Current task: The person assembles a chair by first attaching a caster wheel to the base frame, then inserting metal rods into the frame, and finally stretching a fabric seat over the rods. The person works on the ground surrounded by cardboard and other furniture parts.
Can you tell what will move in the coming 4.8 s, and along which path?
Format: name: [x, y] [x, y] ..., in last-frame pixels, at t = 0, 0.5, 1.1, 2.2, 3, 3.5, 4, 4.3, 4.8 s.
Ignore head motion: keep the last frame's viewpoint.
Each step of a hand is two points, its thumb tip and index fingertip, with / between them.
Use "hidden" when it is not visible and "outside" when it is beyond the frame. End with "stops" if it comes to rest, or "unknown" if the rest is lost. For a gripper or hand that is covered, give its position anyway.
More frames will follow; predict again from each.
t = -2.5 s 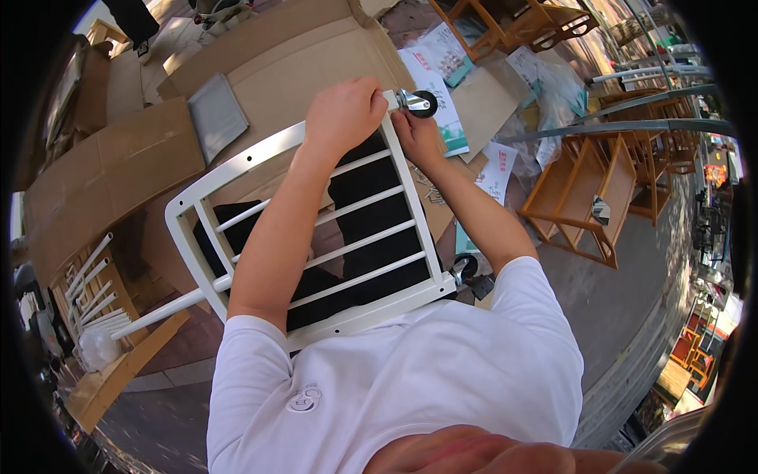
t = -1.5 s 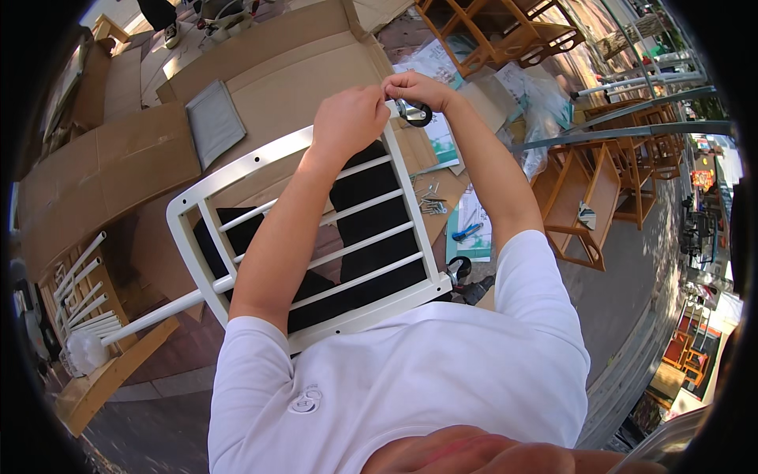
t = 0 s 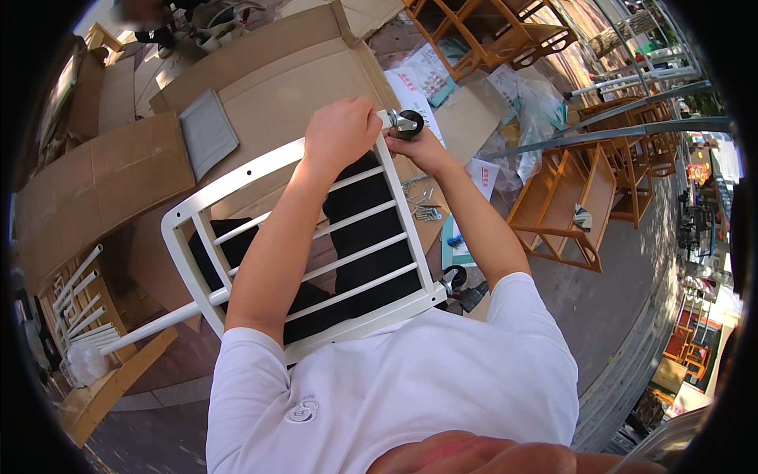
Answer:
white metal frame with casters and pole: [302, 243] [305, 242] [303, 242] [304, 244] [305, 245] [311, 242] [332, 248] [333, 247] [310, 244]
small metal wrench: [392, 126] [389, 91] [389, 135] [381, 101] [382, 102] [396, 61] [414, 207] [417, 246] [426, 245]
left hand: [371, 114]/[367, 114] [370, 114]/[366, 113] [368, 112]/[363, 112] [375, 117]/[366, 116] [373, 116]/[366, 111] [376, 116]/[367, 113] [360, 114]/[352, 112] [365, 109]/[357, 105] [173, 293]/[175, 289]
right hand: [386, 141]/[385, 140] [381, 91]/[386, 88] [390, 145]/[386, 145] [374, 79]/[375, 92] [362, 84]/[367, 100] [395, 38]/[391, 54] [415, 276]/[414, 277] [417, 253]/[417, 254] [436, 230]/[431, 243]

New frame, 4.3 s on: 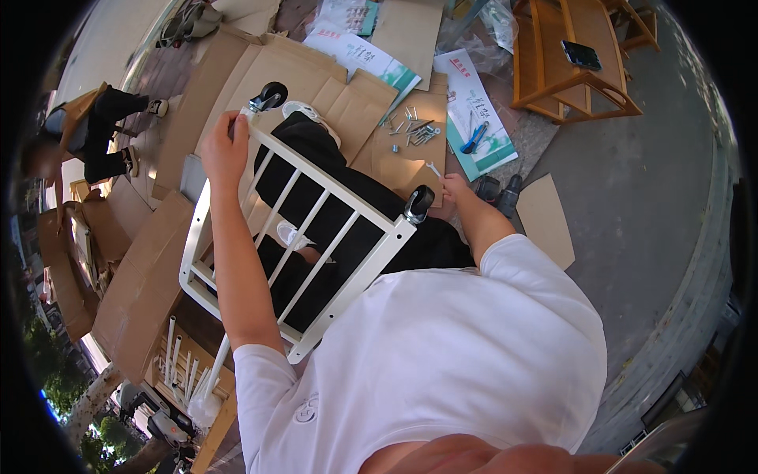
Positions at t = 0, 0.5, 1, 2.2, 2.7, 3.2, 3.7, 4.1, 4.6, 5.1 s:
white metal frame with casters and pole: [296, 235] [296, 233] [305, 205] [181, 425] [273, 439] [290, 396] [266, 385] stops
left hand: [243, 117]/[240, 117] [207, 327]/[210, 323] [293, 324]/[296, 318] outside [297, 471]/[293, 473] [301, 427]/[298, 428] [274, 415]/[271, 416] [274, 418]/[271, 421] [268, 413]/[267, 419] [221, 371]/[229, 365]
right hand: [440, 179]/[441, 180] [434, 150]/[438, 165] [312, 135]/[323, 118] [128, 327]/[123, 311] [227, 244]/[220, 243] [253, 182]/[254, 174] [272, 155]/[271, 148] [265, 157]/[265, 150] [272, 157]/[270, 152] [284, 168]/[282, 158]

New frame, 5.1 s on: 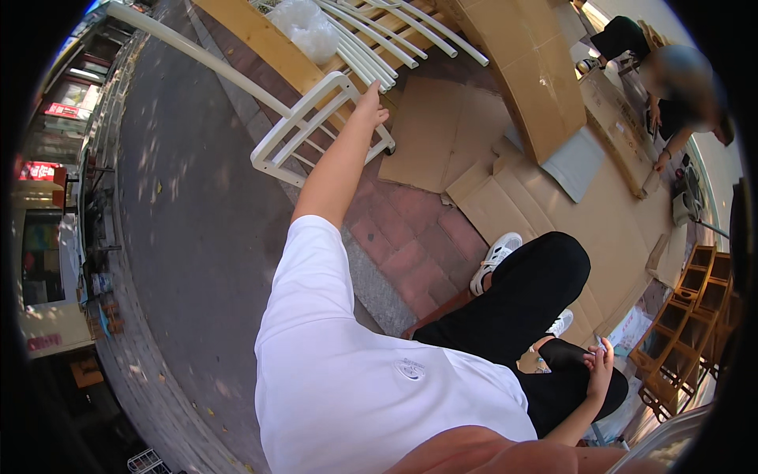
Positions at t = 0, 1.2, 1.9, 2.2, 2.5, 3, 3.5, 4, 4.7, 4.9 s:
bundle of white metal rods: [359, 57] [378, 57] [460, 126] [557, 183] [654, 358] [632, 430] [641, 435] [651, 359] [649, 338] [645, 313]
left hand: [377, 82]/[378, 94] [398, 97]/[394, 101] [452, 189]/[456, 182] [475, 268]/[475, 250] [515, 340]/[529, 321] [539, 389]/[553, 382] [540, 351]/[555, 349] [548, 330]/[552, 318] [551, 178]/[550, 183] [536, 173]/[530, 178]
right hand: [601, 348]/[603, 338] [590, 339]/[589, 330] [571, 338]/[569, 326] [573, 336]/[573, 325] [646, 357]/[655, 302] [631, 419]/[653, 386] unknown

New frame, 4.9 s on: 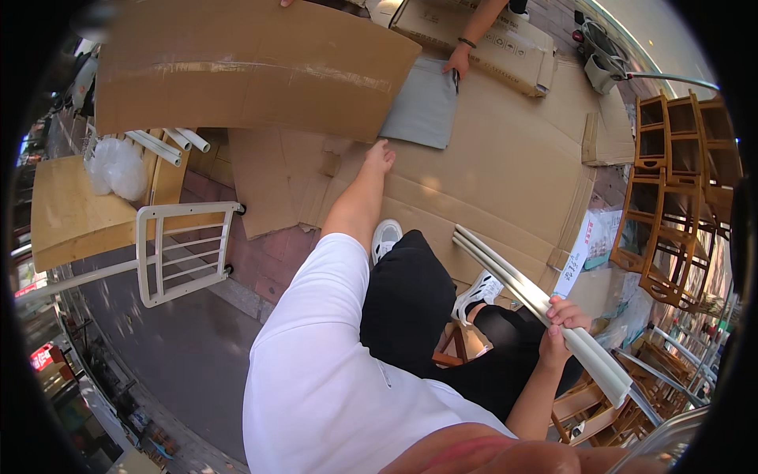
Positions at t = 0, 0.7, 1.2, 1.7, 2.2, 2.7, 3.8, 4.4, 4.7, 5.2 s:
bundle of white metal rods: [539, 306] [543, 283] [544, 282] [561, 294] [560, 295] [561, 296] [557, 289] [560, 291] [552, 302] [528, 303]
grey fabric sheet: [422, 103] [465, 124] [487, 136] [468, 155] [313, 167] [391, 157] [219, 177] [496, 290] [495, 360] [462, 412]
grey fabric sheet: hidden [466, 121] [487, 137] [465, 171] [296, 313] [392, 182] [424, 280] stops
left hand: [384, 138]/[384, 144] [422, 134]/[426, 138] [472, 156]/[476, 156] [435, 174]/[436, 157] [339, 157]/[336, 152] [393, 136]/[388, 149] unknown
right hand: [552, 325]/[567, 323] [556, 312]/[575, 309] [555, 310]/[575, 309] [554, 294]/[571, 294] [552, 281]/[566, 281] [549, 285]/[564, 284] [548, 283]/[550, 277] [548, 288]/[554, 275] [525, 305]/[529, 292] [498, 310]/[505, 293]

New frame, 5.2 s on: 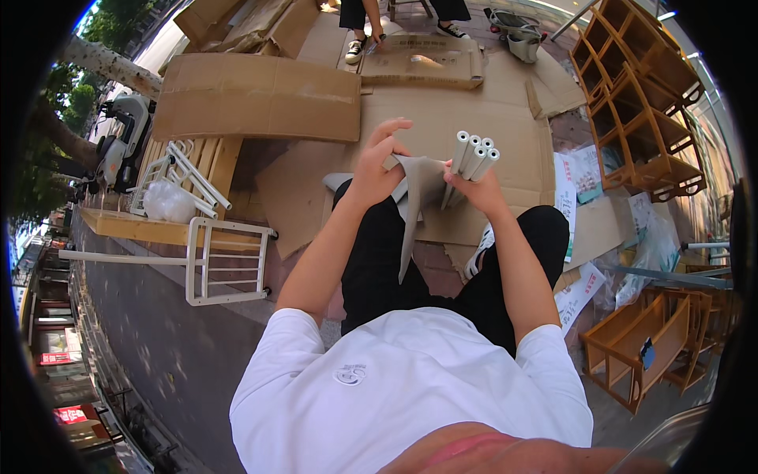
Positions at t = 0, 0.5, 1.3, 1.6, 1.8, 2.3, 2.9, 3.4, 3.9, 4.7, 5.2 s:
bundle of white metal rods: [469, 166] [449, 159] [469, 167] [474, 171] [476, 171] [487, 169] [463, 167] [465, 153] [463, 157] [462, 166] [462, 164]
grey fabric sheet: [415, 196] [416, 208] [459, 223] [463, 227] [465, 226] [473, 230] [362, 226] [377, 226] [373, 250] [394, 243] [394, 243]
left hand: [408, 156]/[410, 145] [434, 167]/[429, 160] [459, 179]/[464, 169] [465, 182]/[464, 173] [467, 182]/[465, 173] [471, 189]/[471, 169] [270, 219]/[264, 208] [330, 279]/[346, 277] [455, 288]/[459, 293] [213, 203]/[213, 205] [212, 207]/[209, 207]
right hand: [448, 177]/[449, 166] [437, 177]/[439, 163] [458, 185]/[456, 170] [462, 187]/[459, 172] [465, 188]/[463, 176] [466, 189]/[465, 168] [447, 170]/[452, 156] [443, 161]/[450, 148] [440, 162]/[447, 149] [451, 167]/[455, 152] [450, 165]/[457, 152]

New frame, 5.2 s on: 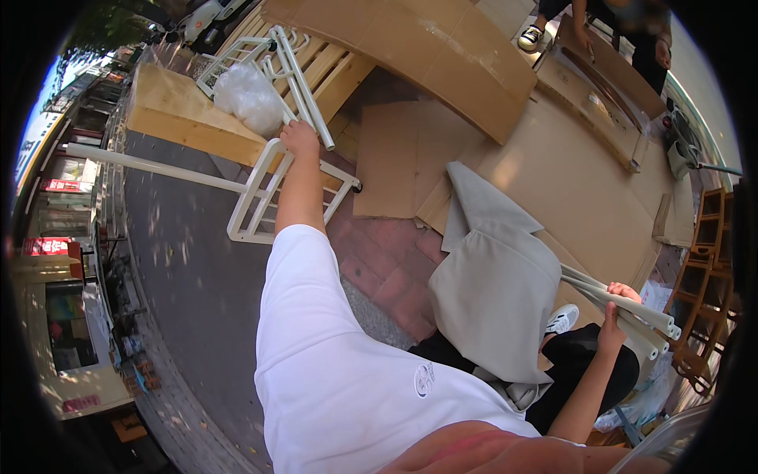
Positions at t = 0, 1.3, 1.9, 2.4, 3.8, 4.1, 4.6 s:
bundle of white metal rods: [618, 308] [617, 294] [619, 295] [621, 294] [628, 295] [630, 307] [632, 318]
single white metal rod: [280, 101] [297, 149] [425, 317] [530, 302] [705, 225] [689, 245] [680, 271]
left hand: [303, 128]/[298, 126] [338, 183]/[347, 183] [466, 335]/[466, 325] [520, 271]/[531, 266] [625, 304]/[631, 293] [623, 309]/[626, 303] [626, 322]/[626, 317]
right hand: [610, 302]/[621, 290] [603, 290]/[612, 282] [601, 303]/[614, 289] [604, 300]/[614, 291] [615, 308]/[624, 298] [617, 318]/[624, 313] [614, 318]/[625, 303]

